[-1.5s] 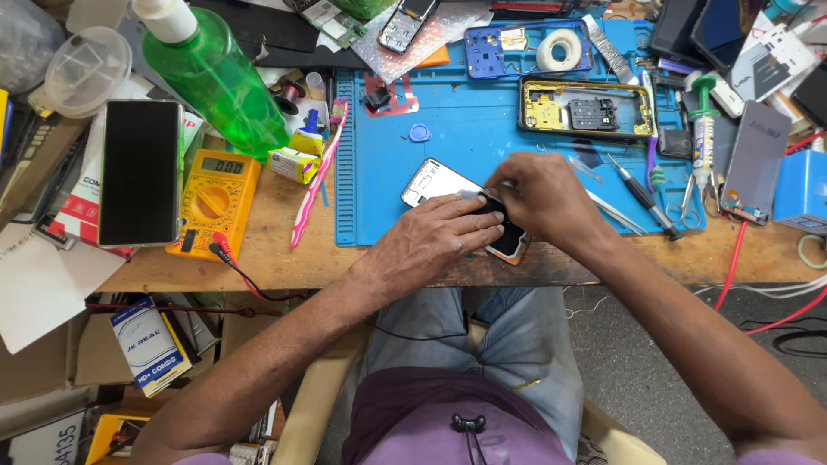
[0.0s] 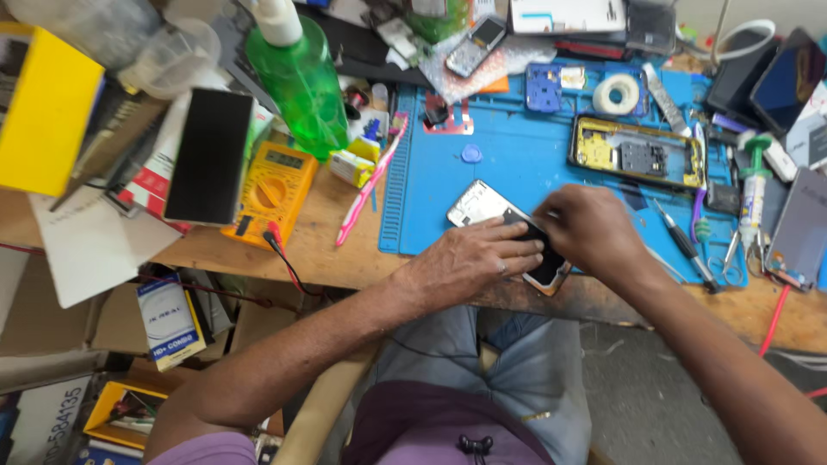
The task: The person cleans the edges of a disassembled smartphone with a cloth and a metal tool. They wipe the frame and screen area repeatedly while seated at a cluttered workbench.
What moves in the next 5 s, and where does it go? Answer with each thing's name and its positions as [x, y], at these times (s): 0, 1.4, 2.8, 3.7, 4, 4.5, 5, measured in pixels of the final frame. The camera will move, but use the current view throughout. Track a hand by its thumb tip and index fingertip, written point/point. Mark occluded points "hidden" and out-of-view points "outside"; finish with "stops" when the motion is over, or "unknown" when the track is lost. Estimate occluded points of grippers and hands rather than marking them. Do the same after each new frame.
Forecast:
metal tweezers: [663, 264] [663, 264] [668, 264] [689, 273] [660, 281] [626, 273] [612, 271]
right hand: [543, 219]/[542, 216] [512, 202]/[506, 197] [665, 277]/[654, 232] [597, 255]/[622, 247] [587, 256]/[592, 244] [580, 254]/[586, 241] [579, 256]/[586, 242]

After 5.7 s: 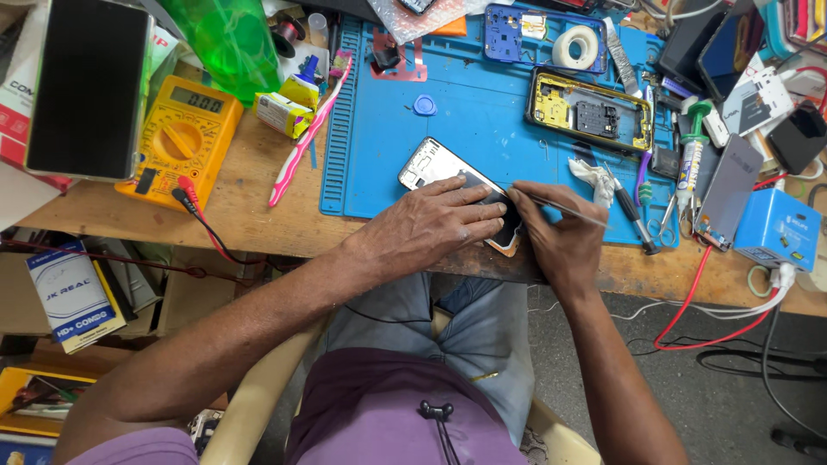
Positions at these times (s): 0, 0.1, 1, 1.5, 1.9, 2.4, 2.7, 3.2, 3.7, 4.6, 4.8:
metal tweezers: [561, 208] [562, 208] [539, 172] [556, 180] [543, 185] [542, 171] [533, 163] [510, 139] [478, 134] [475, 125] [482, 103]
right hand: [515, 195]/[519, 182] [515, 196]/[518, 182] [495, 171]/[498, 159] [504, 170]/[505, 165] [502, 172]/[506, 163] [495, 163]/[498, 154] [484, 158]/[487, 147] [465, 141]/[469, 132] [437, 138]/[433, 122] [429, 134]/[427, 120] [443, 107]/[451, 97]

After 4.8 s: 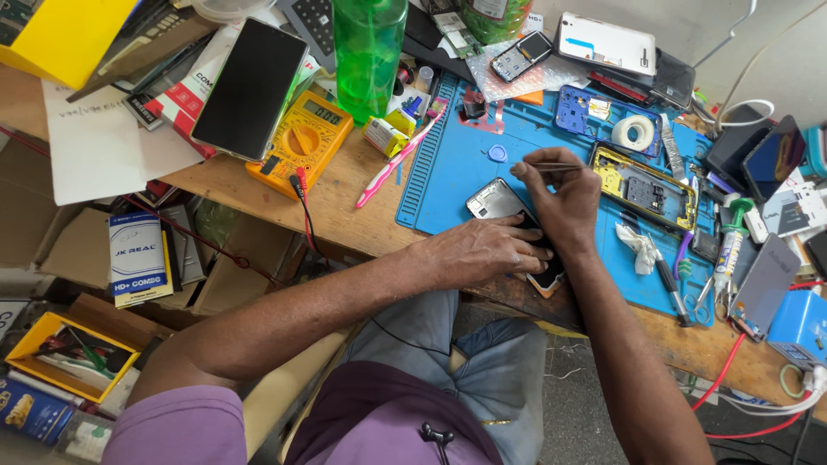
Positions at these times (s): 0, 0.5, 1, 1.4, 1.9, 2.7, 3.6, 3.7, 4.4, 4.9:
metal tweezers: [550, 167] [544, 175] [537, 178] [544, 175] [544, 178] [545, 170] [586, 157] [577, 189] [577, 184] [577, 180]
right hand: [516, 163]/[524, 157] [504, 176]/[510, 170] [503, 178]/[508, 171] [500, 179]/[505, 172] [497, 183]/[502, 174] [505, 171]/[513, 166] [555, 172]/[567, 191] [559, 221]/[590, 236] [507, 180]/[508, 174] [511, 184]/[512, 175]

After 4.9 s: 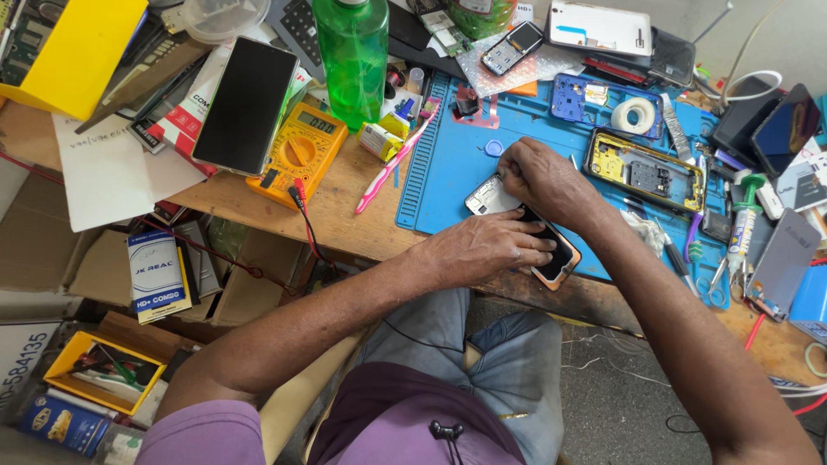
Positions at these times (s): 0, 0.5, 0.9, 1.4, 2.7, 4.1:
metal tweezers: [574, 165] hidden hidden hidden [638, 288] [602, 300]
left hand: [517, 267]/[548, 255] [521, 268]/[550, 256] [515, 268]/[549, 256] [517, 273]/[541, 263] [518, 276]/[540, 230] [521, 276]/[522, 236]
right hand: [507, 175]/[508, 167] [514, 171]/[508, 165] [512, 177]/[512, 175] [510, 174]/[509, 168] [592, 271]/[601, 260] [574, 269]/[577, 258]

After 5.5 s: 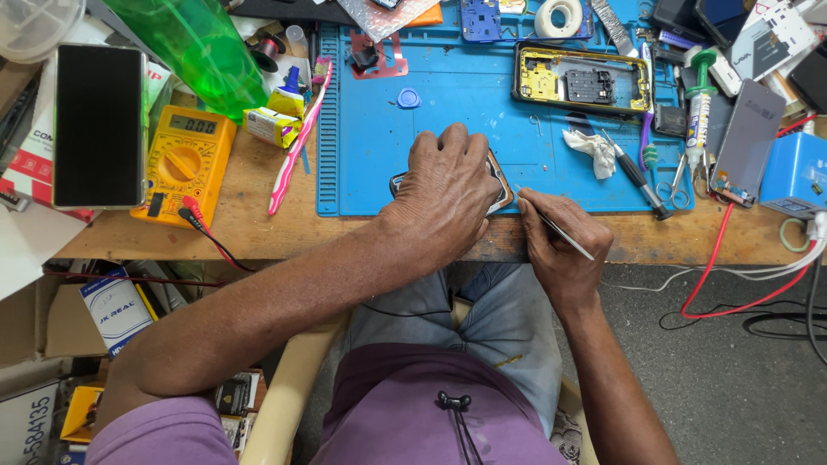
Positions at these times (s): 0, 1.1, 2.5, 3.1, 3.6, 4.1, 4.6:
crumpled white cloth: [592, 151] [592, 151] [497, 183] [491, 161] [533, 140] [491, 141] [489, 141]
metal tweezers: [558, 230] [623, 153] [604, 187] stops
left hand: [470, 217]/[463, 198] [480, 228]/[484, 164] [471, 217]/[475, 156] [471, 221]/[476, 161] [471, 220]/[479, 158] [469, 220]/[474, 158] [469, 217]/[473, 163]
right hand: [522, 201]/[526, 189] [594, 160]/[608, 183] [513, 173]/[521, 174] [507, 149]/[511, 149] [554, 127]/[550, 114] [497, 133]/[503, 135] [489, 137]/[491, 134]

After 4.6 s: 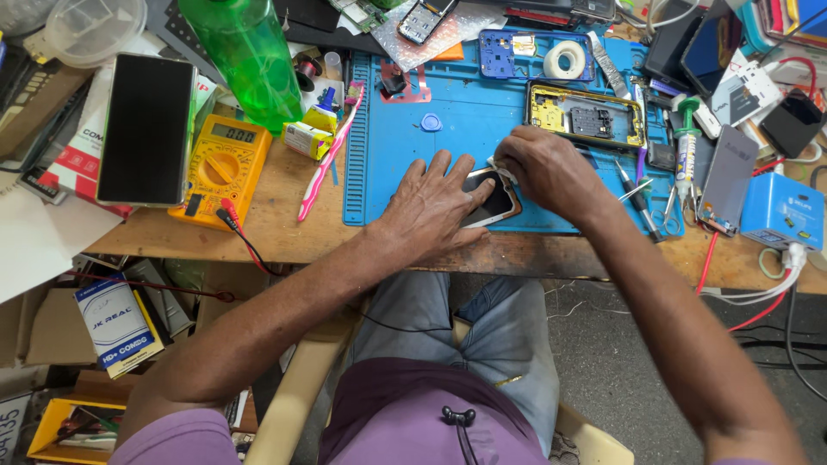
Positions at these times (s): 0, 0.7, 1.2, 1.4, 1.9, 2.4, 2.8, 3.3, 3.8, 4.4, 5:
disassembled silver smartphone frame with black panel: [464, 204] [464, 202] [466, 205] [460, 208] [457, 208] [456, 210] [455, 209] [459, 212] [457, 215] [480, 213] [470, 215]
crumpled white cloth: [500, 168] [503, 162] [508, 161] [468, 168] [450, 173] [441, 176] [492, 165] [504, 165] [540, 177] stops
metal tweezers: [629, 194] [629, 194] [629, 194] [629, 194] [629, 194] [629, 194] [629, 194] [629, 194] [629, 194] [621, 221] [522, 220]
left hand: [480, 235]/[486, 186] [480, 233]/[487, 182] [435, 250]/[413, 180] [427, 251]/[399, 177] [421, 252]/[395, 175] [420, 251]/[390, 172] [417, 252]/[387, 172] [418, 251]/[391, 174] [431, 270]/[397, 190] [457, 274]/[438, 210] [463, 279]/[437, 211]
right hand: [501, 164]/[501, 162] [497, 159]/[495, 157] [514, 158]/[508, 154] [480, 166]/[475, 165] [462, 176]/[462, 171] [452, 179]/[455, 176] [495, 171]/[494, 167] [520, 159]/[517, 157] [628, 205]/[608, 189] [585, 226]/[591, 194] [510, 214]/[508, 196]

